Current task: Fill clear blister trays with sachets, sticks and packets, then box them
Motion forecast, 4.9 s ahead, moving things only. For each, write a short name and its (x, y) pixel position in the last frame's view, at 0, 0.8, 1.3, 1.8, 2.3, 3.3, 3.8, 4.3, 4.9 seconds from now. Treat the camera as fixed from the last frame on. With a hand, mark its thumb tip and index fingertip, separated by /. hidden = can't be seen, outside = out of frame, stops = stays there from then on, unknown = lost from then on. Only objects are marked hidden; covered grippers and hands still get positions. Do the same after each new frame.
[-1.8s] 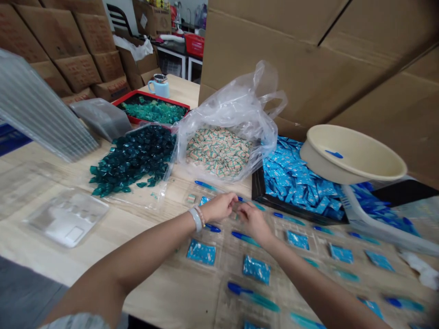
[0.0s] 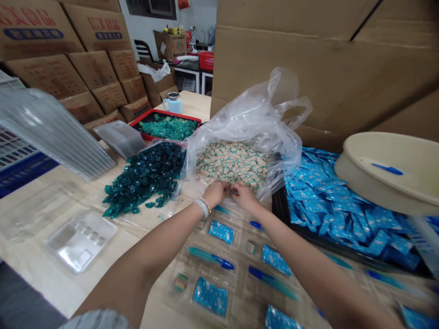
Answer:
left hand: (227, 193)/(228, 192) (226, 195)/(227, 195) (225, 190)/(226, 188) (218, 163)/(219, 157) (218, 200)/(218, 201) (197, 195)/(196, 197) (199, 186)/(201, 189) (200, 196)/(202, 199) (227, 196)/(226, 194)
right hand: (232, 194)/(229, 192) (231, 195)/(227, 195) (232, 187)/(228, 188) (229, 191)/(225, 191) (226, 197)/(224, 195) (243, 210)/(240, 205) (253, 205)/(251, 212) (249, 204)/(246, 207) (239, 197)/(236, 199)

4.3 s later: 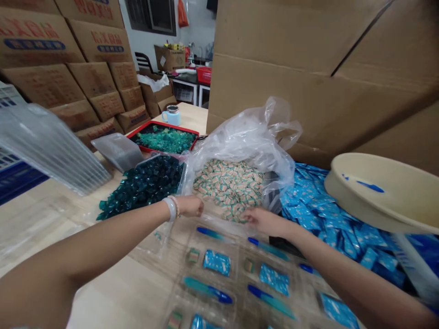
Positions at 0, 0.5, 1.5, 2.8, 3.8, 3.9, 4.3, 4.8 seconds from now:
small stack of beige-green sachets: hidden hidden (232, 213) (225, 206) (220, 207) stops
left hand: (198, 212)/(200, 215) (225, 211)/(224, 209) (229, 214)/(230, 215) (222, 209)/(226, 209) (218, 209)/(220, 209) (217, 211)/(220, 210) (217, 212)/(220, 214) (216, 207)/(219, 207)
right hand: (247, 221)/(244, 224) (237, 213)/(234, 214) unknown

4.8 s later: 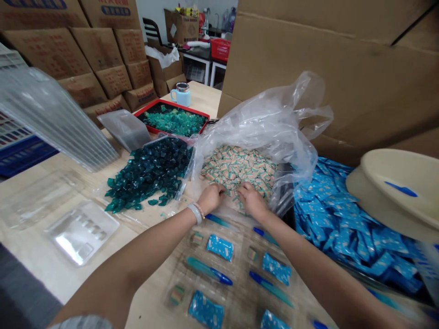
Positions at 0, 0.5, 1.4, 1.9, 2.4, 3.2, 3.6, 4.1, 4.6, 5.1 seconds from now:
small stack of beige-green sachets: (224, 193) (223, 192) (225, 194) (225, 193) (224, 195) (230, 197) (229, 200) (228, 196) (290, 253) (249, 316)
left hand: (222, 195)/(226, 195) (221, 196)/(226, 195) (222, 194)/(227, 197) (222, 196)/(227, 196) (222, 197)/(226, 199) (225, 202)/(231, 196) (226, 200)/(233, 201) (227, 201)/(230, 187) (253, 242)/(261, 225) outside/(252, 328)

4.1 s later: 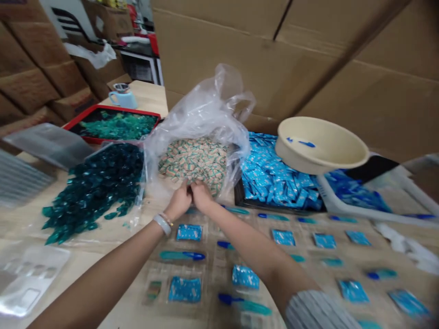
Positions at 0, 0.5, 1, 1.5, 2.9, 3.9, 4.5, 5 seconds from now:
small stack of beige-green sachets: (190, 187) (236, 208) (219, 264) (218, 265) (223, 271) (222, 277) stops
left hand: (188, 192)/(190, 178) (209, 217)/(213, 201) (214, 289)/(221, 285) (215, 279)/(219, 281) (222, 285)/(218, 284) (187, 157)/(204, 164) (167, 178)/(169, 178) (170, 178)/(172, 176)
right hand: (194, 188)/(190, 189) (238, 222)/(237, 217) (226, 284)/(221, 284) (225, 277)/(220, 281) (230, 295)/(224, 301) (199, 170)/(196, 165) (176, 175)/(175, 176) (177, 176)/(174, 176)

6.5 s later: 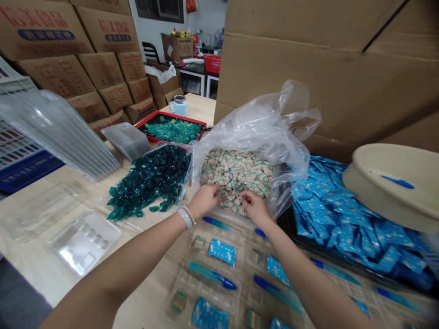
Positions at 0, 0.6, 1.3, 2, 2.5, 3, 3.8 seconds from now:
small stack of beige-green sachets: (218, 192) (230, 202) (236, 204) (240, 205) (238, 204) (239, 207) (236, 210)
left hand: (218, 195)/(220, 190) (229, 206)/(228, 205) (233, 208)/(234, 209) (237, 210)/(239, 211) (234, 208)/(238, 211) (237, 213)/(241, 210) (233, 212)/(230, 212)
right hand: (242, 199)/(238, 196) (237, 206)/(232, 204) (245, 213)/(237, 213) (246, 214)/(243, 214) (243, 213)/(241, 213) stops

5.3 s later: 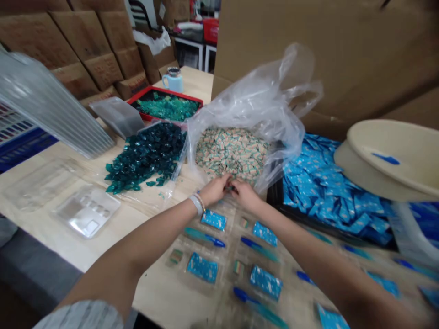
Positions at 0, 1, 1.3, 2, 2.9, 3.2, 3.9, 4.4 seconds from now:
small stack of beige-green sachets: (230, 186) outside outside outside hidden hidden hidden hidden
left hand: (226, 190)/(233, 177) (239, 307)/(247, 318) (235, 315)/(240, 327) (234, 311)/(241, 327) (207, 164)/(208, 160) (208, 168)/(209, 166) (208, 170)/(214, 171) (210, 174)/(213, 174)
right hand: (232, 191)/(226, 188) outside outside outside (228, 168)/(221, 167) (216, 161)/(212, 159) (217, 171)/(213, 172) (214, 170)/(209, 169)

